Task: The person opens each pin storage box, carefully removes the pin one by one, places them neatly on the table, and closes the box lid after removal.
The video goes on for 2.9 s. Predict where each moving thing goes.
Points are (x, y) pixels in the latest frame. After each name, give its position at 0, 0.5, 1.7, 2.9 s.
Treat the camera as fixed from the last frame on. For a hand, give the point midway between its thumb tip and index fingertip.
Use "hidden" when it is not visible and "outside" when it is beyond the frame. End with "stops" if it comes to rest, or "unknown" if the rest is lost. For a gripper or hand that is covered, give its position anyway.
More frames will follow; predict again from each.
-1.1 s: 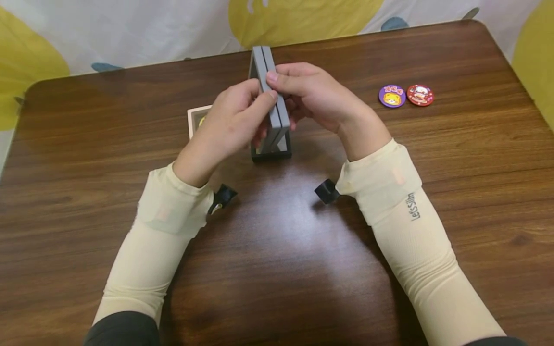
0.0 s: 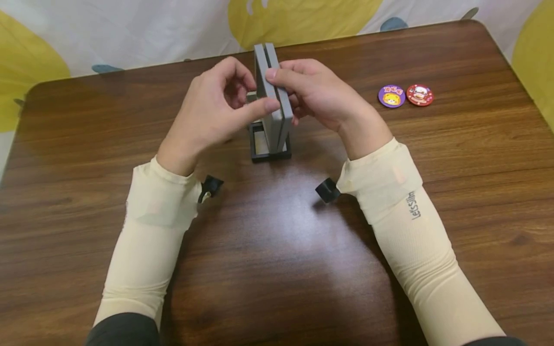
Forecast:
right hand: (265, 90) (267, 84) (281, 80) unknown

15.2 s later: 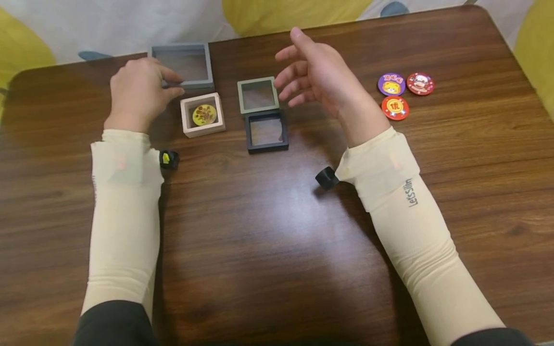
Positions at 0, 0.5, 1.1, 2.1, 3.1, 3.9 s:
small pale pink hinged display box: (203, 114) (203, 114) (202, 114) (227, 100) (243, 98) (254, 103)
yellow round pin: (204, 115) (204, 115) (206, 115) (230, 106) (240, 106) hidden
left hand: (185, 91) (200, 91) (215, 116) (235, 111) (246, 106) (258, 119)
right hand: (279, 56) (278, 58) (276, 59) (255, 89) (252, 104) (258, 111)

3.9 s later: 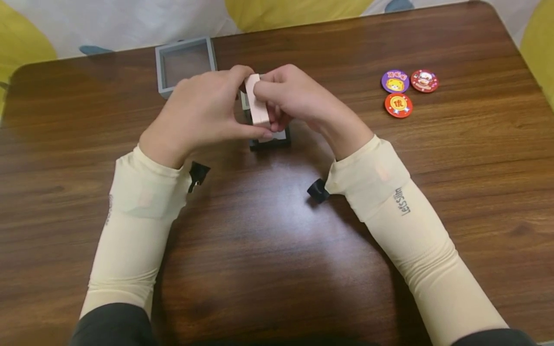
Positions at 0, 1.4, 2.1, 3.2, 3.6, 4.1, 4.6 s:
small pale pink hinged display box: (256, 100) (258, 94) (257, 85) (256, 67) (253, 65) (254, 65) (247, 63)
left hand: (259, 116) (259, 106) (257, 92) (250, 77) (245, 76) stops
right hand: (260, 107) (260, 100) (251, 87) (274, 76) (270, 78) (269, 77) (266, 50)

